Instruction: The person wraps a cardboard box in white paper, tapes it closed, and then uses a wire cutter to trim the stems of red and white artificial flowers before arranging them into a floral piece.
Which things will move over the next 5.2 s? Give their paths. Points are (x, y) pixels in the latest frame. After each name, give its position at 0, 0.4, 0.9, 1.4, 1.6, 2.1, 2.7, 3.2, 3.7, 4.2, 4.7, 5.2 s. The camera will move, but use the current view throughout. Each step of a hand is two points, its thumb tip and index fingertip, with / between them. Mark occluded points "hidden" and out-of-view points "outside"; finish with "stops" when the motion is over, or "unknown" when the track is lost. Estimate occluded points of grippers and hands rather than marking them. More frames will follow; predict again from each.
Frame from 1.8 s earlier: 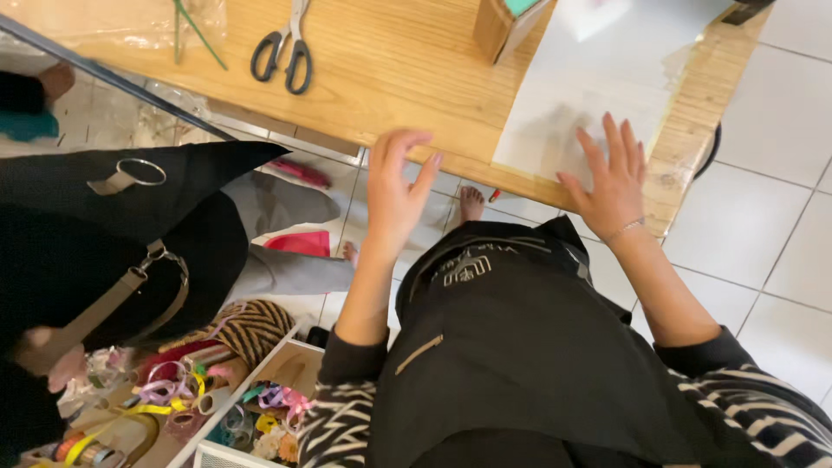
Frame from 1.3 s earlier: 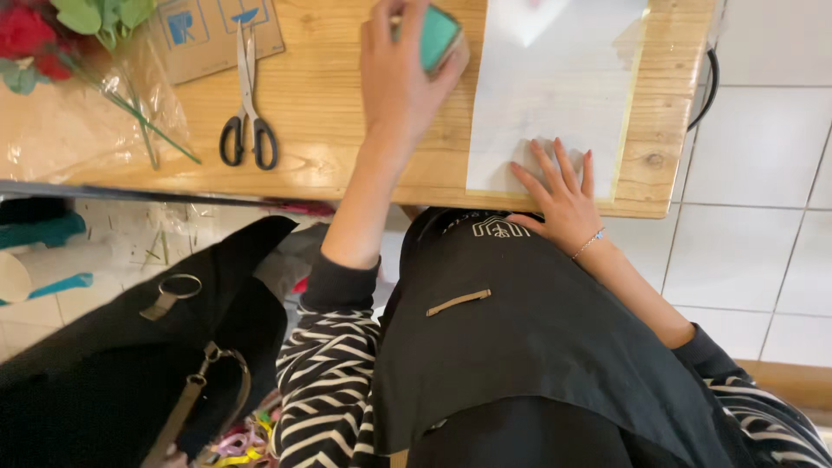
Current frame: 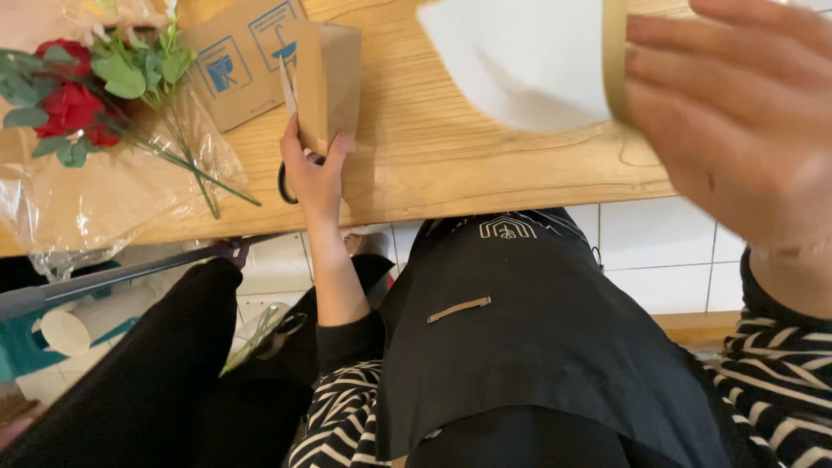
brown cardboard box with green foam: (326, 86) (274, 129) (364, 142) (419, 165) (455, 172) (512, 136) (467, 164) (338, 210) (363, 212) (398, 188) (423, 179) (383, 174)
white wrapping paper with gold border: (533, 62) (468, 130) (480, 123) (444, 111) (444, 111) (438, 95) (431, 89) (441, 96) (464, 119) (506, 131) (523, 138) (538, 149)
left hand: (342, 136)/(297, 114) (307, 181)/(261, 153) (399, 207)/(399, 168) (460, 213)/(447, 175) (471, 218)/(451, 166) (447, 224)/(429, 175) (493, 215)/(444, 163) (372, 230)/(327, 216) (396, 231)/(346, 216) (429, 214)/(376, 193) (444, 211)/(391, 182) (406, 207)/(356, 183)
right hand: (629, 84)/(622, 97) (489, 168)/(462, 182) (533, 159)/(518, 175) (481, 227)/(475, 136) (472, 214)/(476, 139) (527, 170)/(543, 104) (481, 202)/(485, 143) (493, 141)/(498, 137) (503, 182)/(494, 139) (522, 177)/(508, 132) (533, 187)/(514, 148) (533, 134)/(525, 80)

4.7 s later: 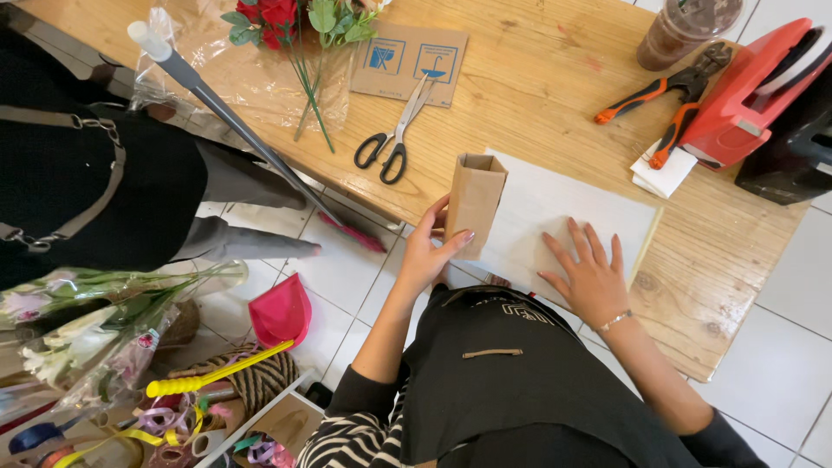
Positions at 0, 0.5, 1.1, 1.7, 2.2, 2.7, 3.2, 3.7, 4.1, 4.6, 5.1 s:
brown cardboard box with green foam: (474, 205) (449, 185) (434, 166) (500, 181) (504, 185) (494, 186) (516, 193) (511, 204) (505, 203) (507, 202) (512, 202)
white wrapping paper with gold border: (559, 227) (566, 240) (558, 177) (547, 162) (547, 162) (547, 162) (549, 196) (548, 184) (553, 178) (556, 165) (558, 184)
left hand: (474, 236)/(449, 195) (450, 216)/(424, 179) (432, 199)/(413, 161) (492, 184)/(486, 167) (482, 196)/(483, 157) (488, 208)/(487, 171) (499, 216)/(493, 181) (494, 223)/(495, 185) (481, 203)/(495, 185) (487, 207)/(498, 187) (488, 208)/(497, 191)
right hand: (541, 274)/(545, 237) (565, 235)/(581, 195) (609, 197)/(628, 202) (634, 224)/(600, 259) (539, 251)/(535, 242) (496, 207)/(524, 166) (502, 271)/(509, 251) (512, 236)/(516, 236) (521, 202)/(528, 203) (522, 192)/(526, 189) (523, 163)/(535, 150)

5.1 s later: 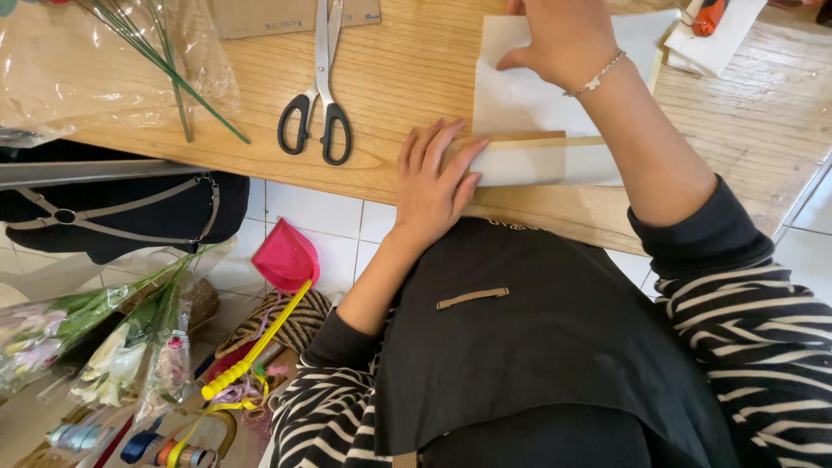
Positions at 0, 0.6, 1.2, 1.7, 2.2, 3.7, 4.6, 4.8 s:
brown cardboard box with green foam: (507, 153) (506, 165) (509, 176) (509, 176) (508, 168) (662, 141) outside outside
white wrapping paper with gold border: (566, 110) (567, 156) (566, 174) (566, 175) (570, 170) (801, 121) outside outside
left hand: (477, 171)/(483, 142) (476, 175)/(471, 143) (474, 177)/(466, 128) (472, 169)/(469, 125) (485, 186)/(477, 127) (649, 170)/(644, 110) outside outside
right hand: (503, 65)/(517, 41) (499, 181)/(502, 185) (500, 192)/(494, 192) (493, 200)/(489, 198) (486, 201)/(492, 201) (651, 159)/(668, 145) outside outside

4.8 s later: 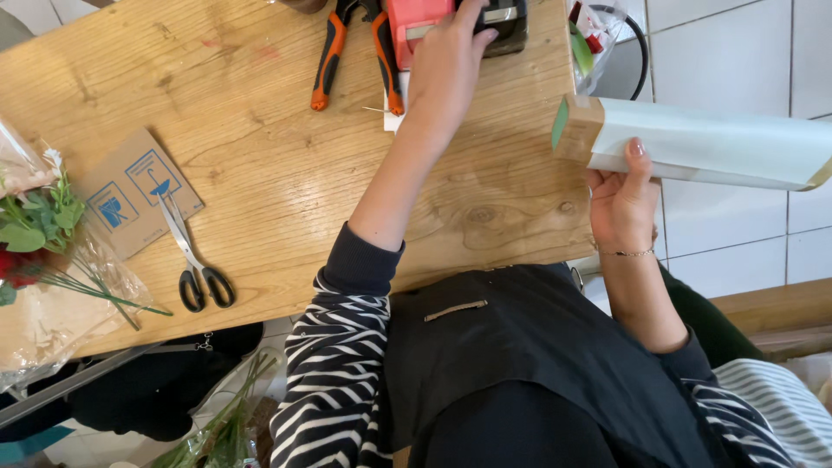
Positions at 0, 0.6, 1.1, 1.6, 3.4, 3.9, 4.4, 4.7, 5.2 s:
brown cardboard box with green foam: (614, 134) (544, 130) (515, 138) (527, 136) (549, 274) (581, 276) (614, 294) (579, 173) (510, 180)
white wrapping paper with gold border: (711, 146) (637, 135) (608, 141) (625, 133) (661, 269) (687, 269) (711, 302) (680, 177) (609, 178)
strip of clear tape: hidden (513, 109) (507, 172) (513, 139) hidden hidden hidden hidden hidden
strip of clear tape: hidden hidden hidden hidden hidden hidden hidden (536, 233) (483, 243)
left hand: (494, 34)/outside (518, 32)/(519, 76) (511, 191)/(516, 200) (439, 109)/(441, 88) unknown
right hand: (636, 141)/(636, 123) (559, 132)/(566, 114) (535, 138)/(536, 126) (550, 135)/(548, 116) (556, 300)/(570, 276) (597, 300)/(620, 247) (670, 356)/(697, 241) (602, 201)/(653, 145) (540, 206)/(523, 189)

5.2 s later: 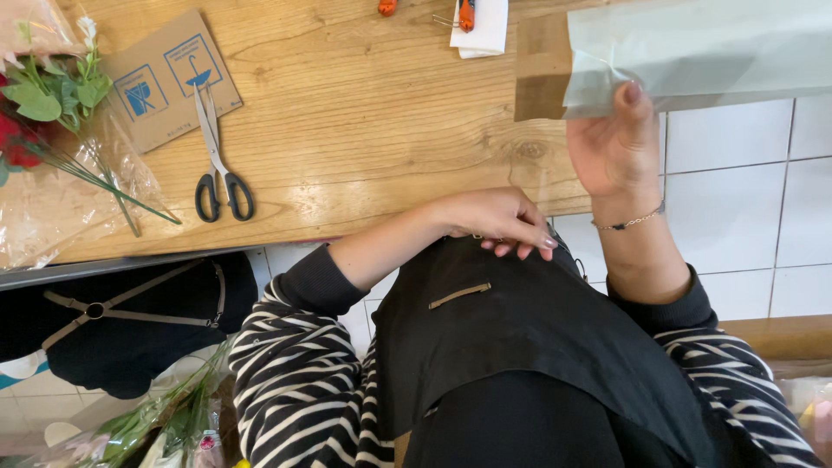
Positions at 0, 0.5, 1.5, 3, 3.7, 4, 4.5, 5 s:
brown cardboard box with green foam: (598, 62) (520, 65) (495, 182) (510, 125) (512, 153) (523, 215) (535, 204) (511, 131)
white wrapping paper with gold border: (709, 52) (636, 57) (603, 132) (606, 73) (607, 87) (624, 158) (653, 194) (579, 61)
strip of clear tape: (536, 162) (515, 141) (461, 177) (490, 186) (468, 166) (462, 158) (493, 170) (479, 143)
left hand: (553, 244)/(549, 259) (566, 220)/(560, 271) (461, 132)/(485, 150) (531, 238)/(498, 239) (466, 184)/(433, 172) (435, 100)/(423, 110) (504, 135)/(498, 147) (466, 113)/(465, 124)
right hand: (629, 85)/(605, 80) (525, 92)/(523, 74) (515, 199)/(511, 143) (516, 115)/(523, 90) (513, 157)/(518, 111) (559, 243)/(563, 170) (581, 157)/(578, 126) (572, 156)/(534, 100)

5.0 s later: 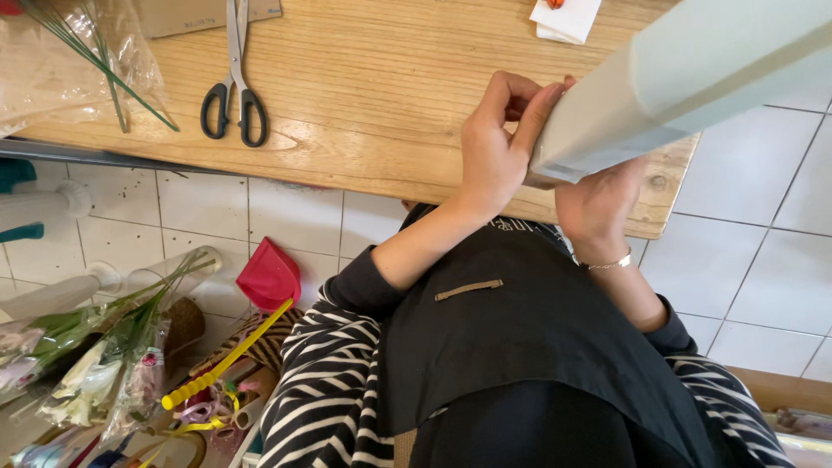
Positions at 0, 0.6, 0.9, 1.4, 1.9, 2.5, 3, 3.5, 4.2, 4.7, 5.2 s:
brown cardboard box with green foam: (585, 126) (624, 120) (624, 141) (553, 155) (519, 155) (517, 157) (518, 150) (512, 163) (503, 156) (496, 157) (500, 167)
white wrapping paper with gold border: (689, 72) (710, 77) (703, 92) (591, 201) (533, 178) (537, 168) (540, 151) (521, 143) (494, 138) (483, 139) (490, 149)
strip of clear tape: (553, 130) (567, 159) hidden hidden hidden hidden hidden hidden hidden hidden hidden
left hand: (552, 93)/(542, 105) (575, 138)/(575, 122) (590, 182)/(571, 84) (541, 176)/(532, 103) (513, 196)/(502, 113) (469, 194)/(485, 127) (507, 189)/(492, 120) (507, 160)/(500, 121) (487, 140)/(500, 112) (412, 124)/(500, 97) (474, 153)/(493, 156)
right hand: (639, 171)/(611, 100) (704, 139)/(615, 74) (703, 161)/(592, 93) (563, 147)/(580, 101) (534, 173)/(539, 129) (523, 191)/(558, 120) (522, 185)/(530, 148) (524, 169)/(539, 124) (503, 178)/(491, 148) (505, 189)/(479, 151) (504, 156)/(538, 116)

